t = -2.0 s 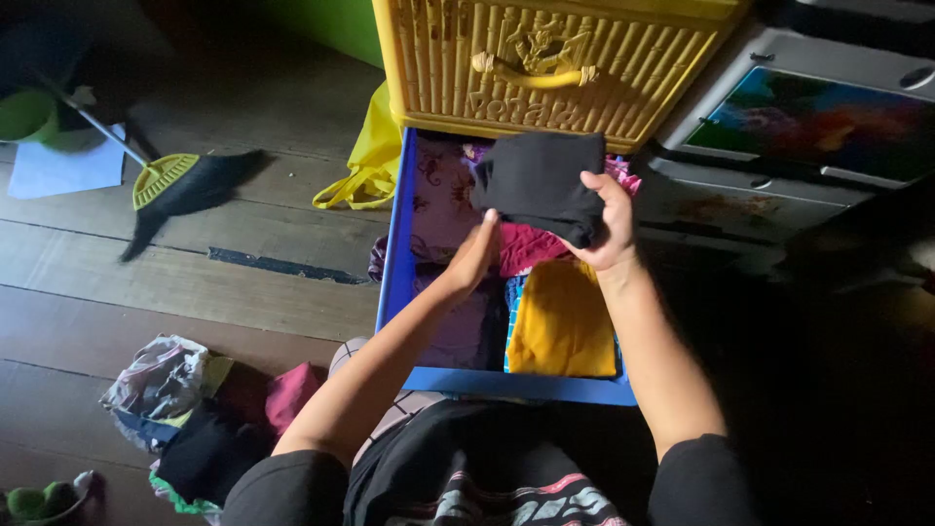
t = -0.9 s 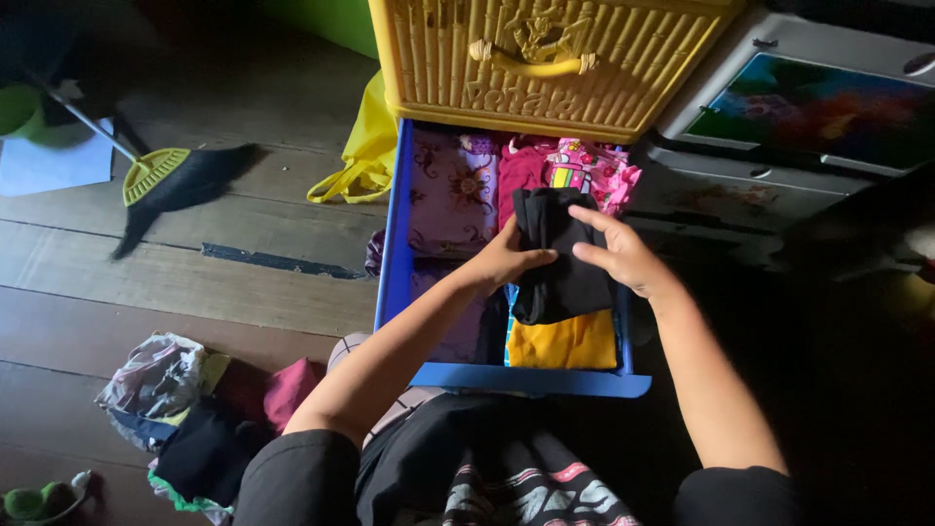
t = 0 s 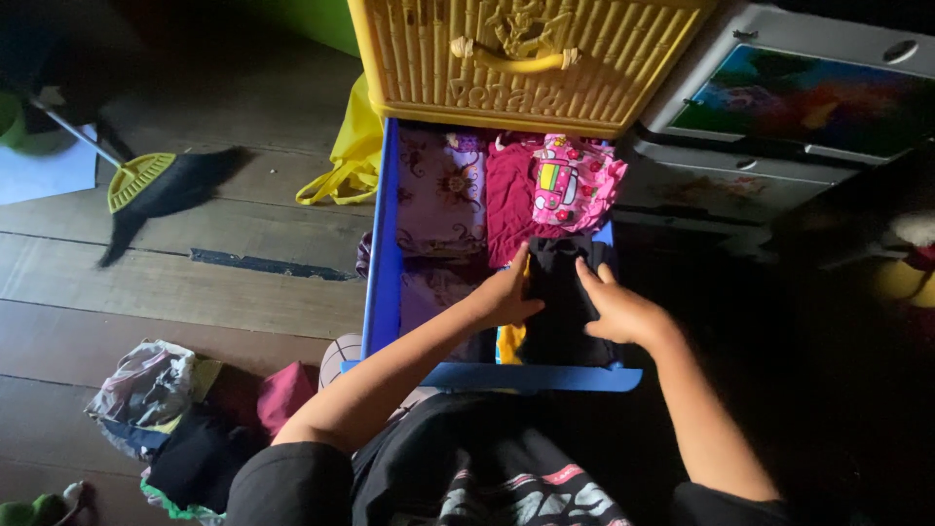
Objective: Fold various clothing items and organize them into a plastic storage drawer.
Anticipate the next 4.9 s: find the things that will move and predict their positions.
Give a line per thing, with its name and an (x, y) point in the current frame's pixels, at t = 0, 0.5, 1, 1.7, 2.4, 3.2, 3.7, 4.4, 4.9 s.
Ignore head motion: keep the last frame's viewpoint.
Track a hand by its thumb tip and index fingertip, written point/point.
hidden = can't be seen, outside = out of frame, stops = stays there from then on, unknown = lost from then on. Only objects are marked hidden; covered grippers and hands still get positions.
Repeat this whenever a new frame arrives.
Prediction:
pink Hello Kitty garment: (574, 183) (574, 183) (574, 183) (574, 183) (574, 183) (554, 183) (543, 191) (445, 245) (454, 311)
left hand: (538, 307)/(520, 241) (541, 349)/(544, 259) (537, 351)/(543, 264) (538, 345)/(545, 259) (490, 315)/(494, 255) (514, 262)/(510, 221) (513, 214)/(516, 200) (451, 239)/(455, 210) (448, 317)/(451, 296)
right hand: (591, 332)/(581, 258) (587, 339)/(566, 259) (579, 338)/(565, 260) (578, 329)/(565, 259) (562, 325)/(550, 276) (556, 201)/(583, 157) (578, 183)/(580, 148) (517, 269)/(516, 255) (522, 327)/(536, 330)

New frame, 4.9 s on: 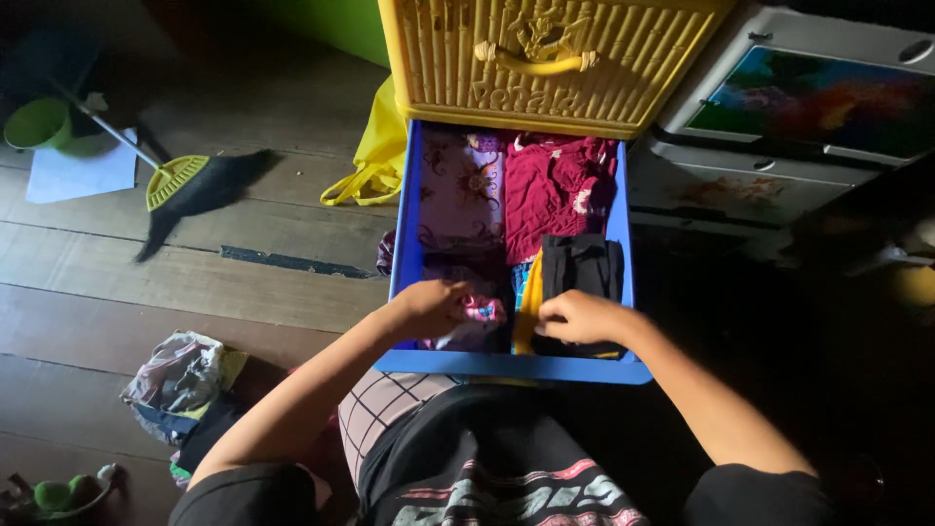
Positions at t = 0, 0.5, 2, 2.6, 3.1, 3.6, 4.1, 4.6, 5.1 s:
pink Hello Kitty garment: (475, 311) (484, 334) (464, 283) (414, 254) (309, 224) (172, 260) (144, 292) (202, 307) (257, 320)
blue plastic drawer: (514, 256) (520, 260) (505, 237) (495, 223) stops
left hand: (464, 320)/(467, 299) (481, 353)/(478, 346) (470, 291)/(448, 269) (429, 242)/(416, 233) (362, 213)/(356, 200) (272, 253)/(265, 240) (240, 279)/(240, 273) (292, 297)/(281, 283) (324, 311)/(319, 300)
right hand: (538, 332)/(552, 335) (551, 359)/(572, 363) (526, 301)/(544, 302) (456, 264)/(468, 202) (398, 217)/(391, 202) (309, 236)/(305, 204) (296, 257)/(281, 241) (325, 280)/(317, 268) (366, 289)/(355, 284)

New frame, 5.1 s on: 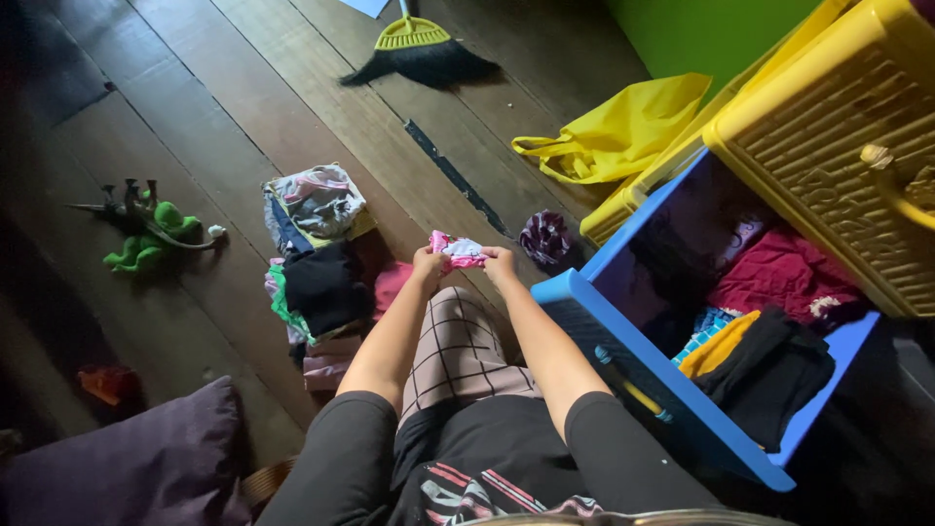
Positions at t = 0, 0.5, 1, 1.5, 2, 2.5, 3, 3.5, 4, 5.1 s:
folded coral red shorts: (392, 288) (392, 288) (402, 291) (404, 292) (405, 274) (454, 191) (504, 159) (567, 189) (712, 217) (760, 267)
left hand: (450, 255)/(451, 243) (444, 248)/(434, 226) (410, 298)/(397, 294) (401, 300)/(400, 296) (401, 285)/(396, 280) (440, 219)/(432, 206) (474, 189)/(474, 187) (482, 166)/(532, 157) (573, 202)/(618, 189) (588, 190)/(637, 178)
right hand: (485, 259)/(479, 248) (483, 268)/(487, 249) (470, 266)/(470, 253) (457, 259)/(453, 246) (460, 258)/(458, 245) (457, 210)/(465, 210) (498, 182)/(507, 161) (569, 231)/(542, 186) (659, 217)/(674, 178) (721, 270)/(762, 244)

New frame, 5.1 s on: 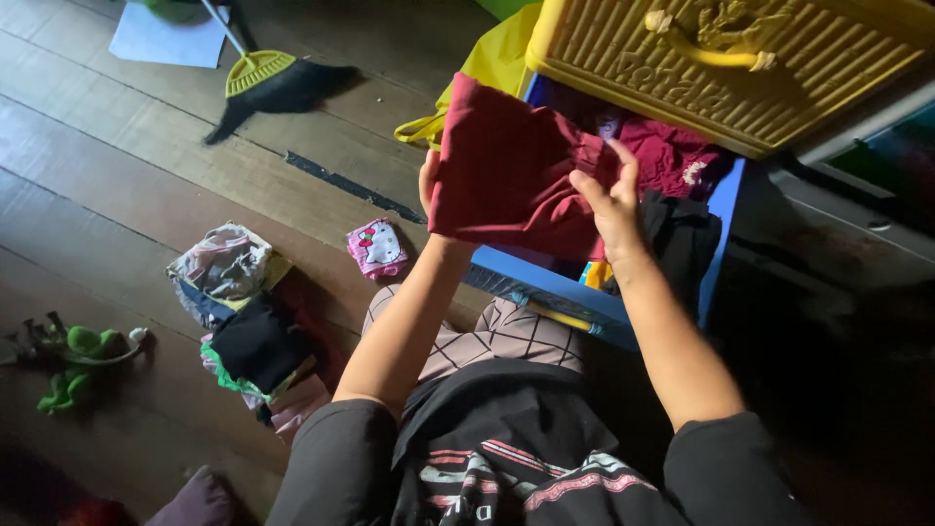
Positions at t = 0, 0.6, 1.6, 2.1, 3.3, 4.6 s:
folded coral red shorts: (514, 172) (529, 183) (572, 189) (628, 194) (673, 265) (663, 283)
left hand: (429, 154)/(469, 124) (447, 172)/(473, 156) (556, 195)/(552, 136) (596, 193)/(601, 158) (633, 289)/(639, 222) (621, 308)/(652, 244)
right hand: (577, 178)/(605, 139) (585, 186)/(590, 183) (581, 178)/(565, 171) (633, 197)/(634, 173) (689, 248)/(703, 217) (666, 311)/(662, 234)

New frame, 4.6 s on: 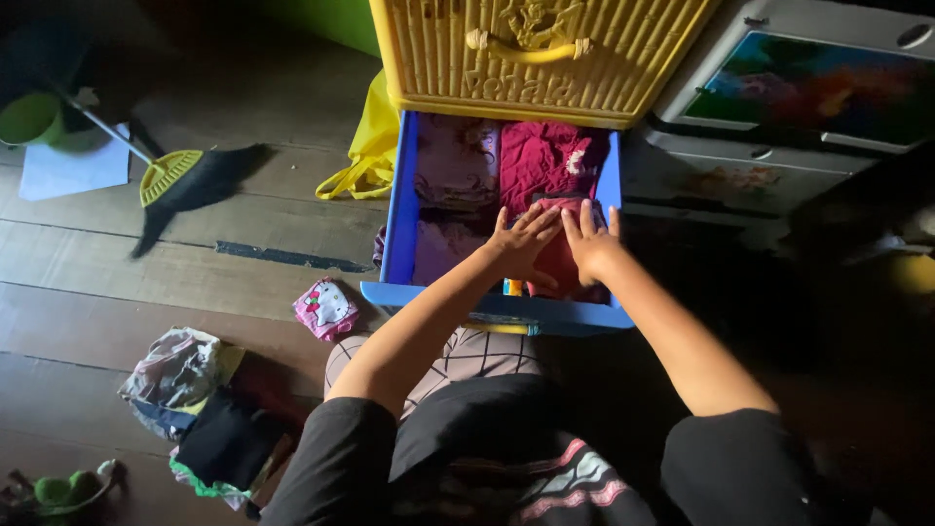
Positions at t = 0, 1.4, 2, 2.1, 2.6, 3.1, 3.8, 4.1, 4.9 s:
folded coral red shorts: (564, 256) (554, 232) stops
black, green and pink clothes stack: (228, 443) (228, 443) (228, 443) (228, 443) (228, 443) (228, 443) (228, 443) (228, 443) (253, 417)
left hand: (550, 287)/(559, 221) (538, 264)/(540, 207) (443, 232)/(441, 187) (425, 236)/(420, 190) (334, 269)/(301, 217) (263, 317)/(212, 282) (248, 383)/(192, 371) (241, 401)/(191, 398) (281, 415)/(245, 459)
right hand: (592, 278)/(567, 209) (558, 265)/(561, 189) (444, 222)/(425, 167) (428, 221)/(404, 169) (335, 259)/(294, 208) (257, 314)/(213, 264) (248, 368)/(211, 326) (246, 373)/(218, 331) (258, 384)/(244, 343)

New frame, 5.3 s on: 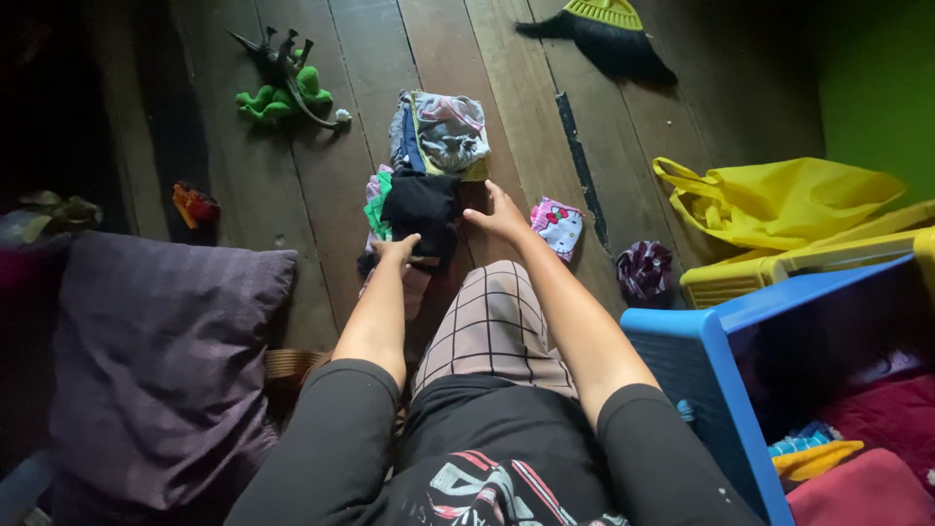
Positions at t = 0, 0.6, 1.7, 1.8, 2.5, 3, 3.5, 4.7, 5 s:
black, green and pink clothes stack: (416, 213) (421, 206) (521, 131) (540, 138) (680, 172) (791, 294) (907, 429) outside outside
left hand: (420, 235)/(373, 239) (418, 220)/(407, 227) (497, 166)/(496, 157) (509, 170)/(506, 153) (571, 125)/(611, 128) (725, 256)/(713, 207) (839, 368)/(840, 332) (858, 448)/(894, 408) outside
right hand: (465, 214)/(490, 178) (465, 210)/(486, 176) (564, 143)/(526, 146) (587, 141)/(543, 136) (700, 180)/(676, 180) (819, 299)/(800, 277) (924, 436)/(919, 419) outside outside

